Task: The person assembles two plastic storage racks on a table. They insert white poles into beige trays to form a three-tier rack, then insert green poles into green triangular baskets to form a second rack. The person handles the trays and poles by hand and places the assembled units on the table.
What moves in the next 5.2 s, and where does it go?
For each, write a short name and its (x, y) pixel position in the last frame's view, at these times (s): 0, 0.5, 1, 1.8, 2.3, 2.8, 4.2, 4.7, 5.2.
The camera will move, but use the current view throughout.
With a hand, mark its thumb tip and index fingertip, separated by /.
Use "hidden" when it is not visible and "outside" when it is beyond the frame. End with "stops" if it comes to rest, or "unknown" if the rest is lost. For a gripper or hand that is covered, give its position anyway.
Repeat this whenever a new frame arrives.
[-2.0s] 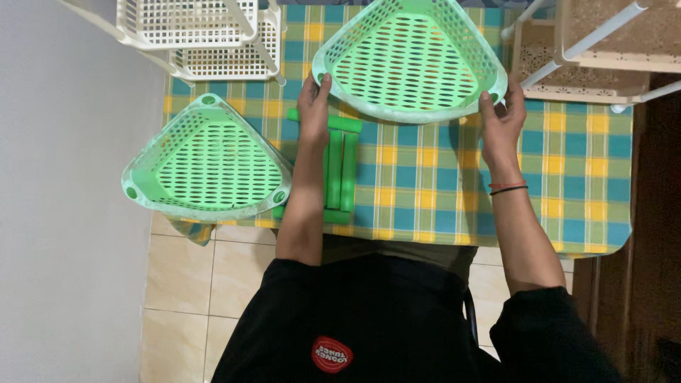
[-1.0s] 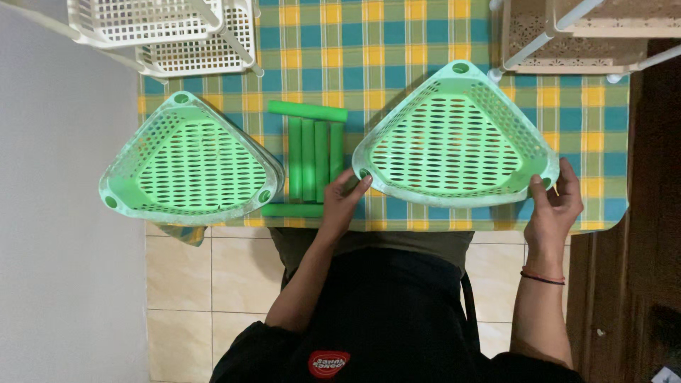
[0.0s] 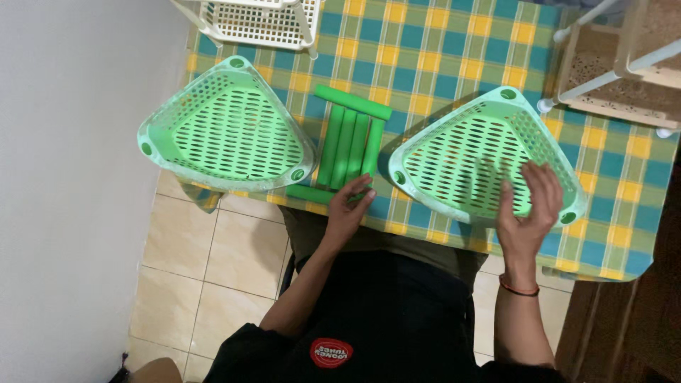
green plastic pole: (353, 102) (352, 100) (354, 98) (404, 112) (445, 149) (453, 151) (447, 160) (449, 158) (452, 167)
left hand: (372, 195)/(368, 177) (364, 185)/(356, 165) (350, 104)/(320, 84) (366, 103)/(349, 81) (398, 150)/(385, 123) (402, 155)/(393, 124) (413, 170)/(409, 134) (403, 158)/(400, 127) (438, 175)/(452, 141)
right hand: (505, 182)/(520, 167) (379, 122)/(377, 108) (379, 105)/(371, 96) (429, 132)/(439, 96) (480, 171)/(511, 143) (491, 174)/(534, 147) (474, 180)/(498, 158) (485, 186)/(515, 166) (451, 185)/(524, 151)

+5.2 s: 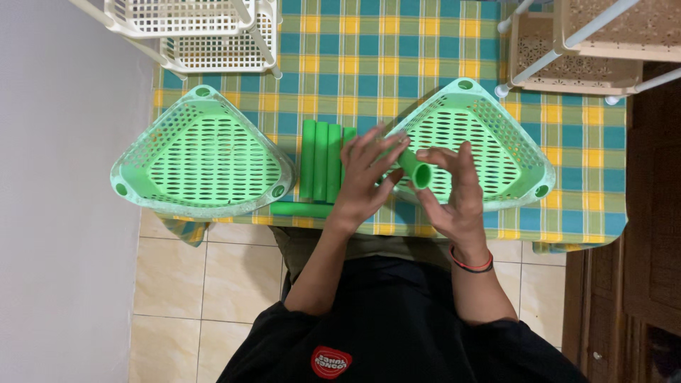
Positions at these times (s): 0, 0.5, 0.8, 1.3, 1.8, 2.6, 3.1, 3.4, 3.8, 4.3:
green plastic pole: (411, 165) (385, 154) (390, 146) (415, 149) (422, 149) (404, 130) (480, 63) (480, 41) stops
left hand: (403, 174)/(408, 140) (394, 169)/(389, 139) (386, 158)/(381, 127) (403, 162)/(371, 119) (390, 169)/(384, 149) (392, 129)/(387, 113) (462, 86)/(465, 64) (458, 65)/(458, 48) (455, 66)/(460, 49) (458, 69)/(458, 60)
right hand: (414, 182)/(467, 141) (404, 174)/(432, 125) (418, 168)/(439, 133) (424, 171)/(449, 149) (462, 135)/(481, 123) (432, 162)/(437, 143) (463, 89)/(473, 74) (461, 68)/(468, 53) (465, 70)/(469, 51) (467, 72)/(469, 55)

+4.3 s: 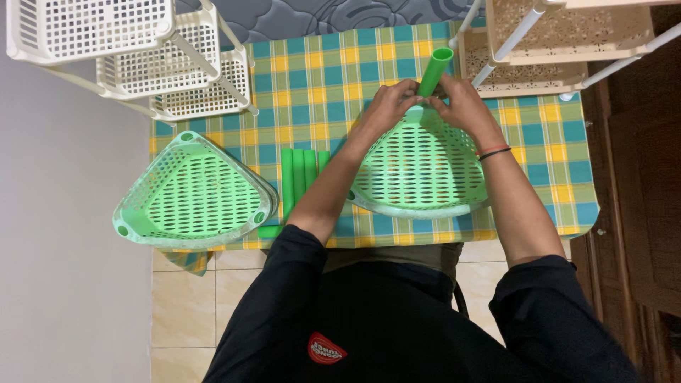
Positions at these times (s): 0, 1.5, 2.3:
green plastic pole: (433, 74) (436, 96) (436, 96)
left hand: (422, 98)/(421, 89) (315, 241)/(304, 226) (282, 267)/(252, 252)
right hand: (429, 100)/(428, 85) (334, 188)/(330, 172) (331, 266)/(334, 257)

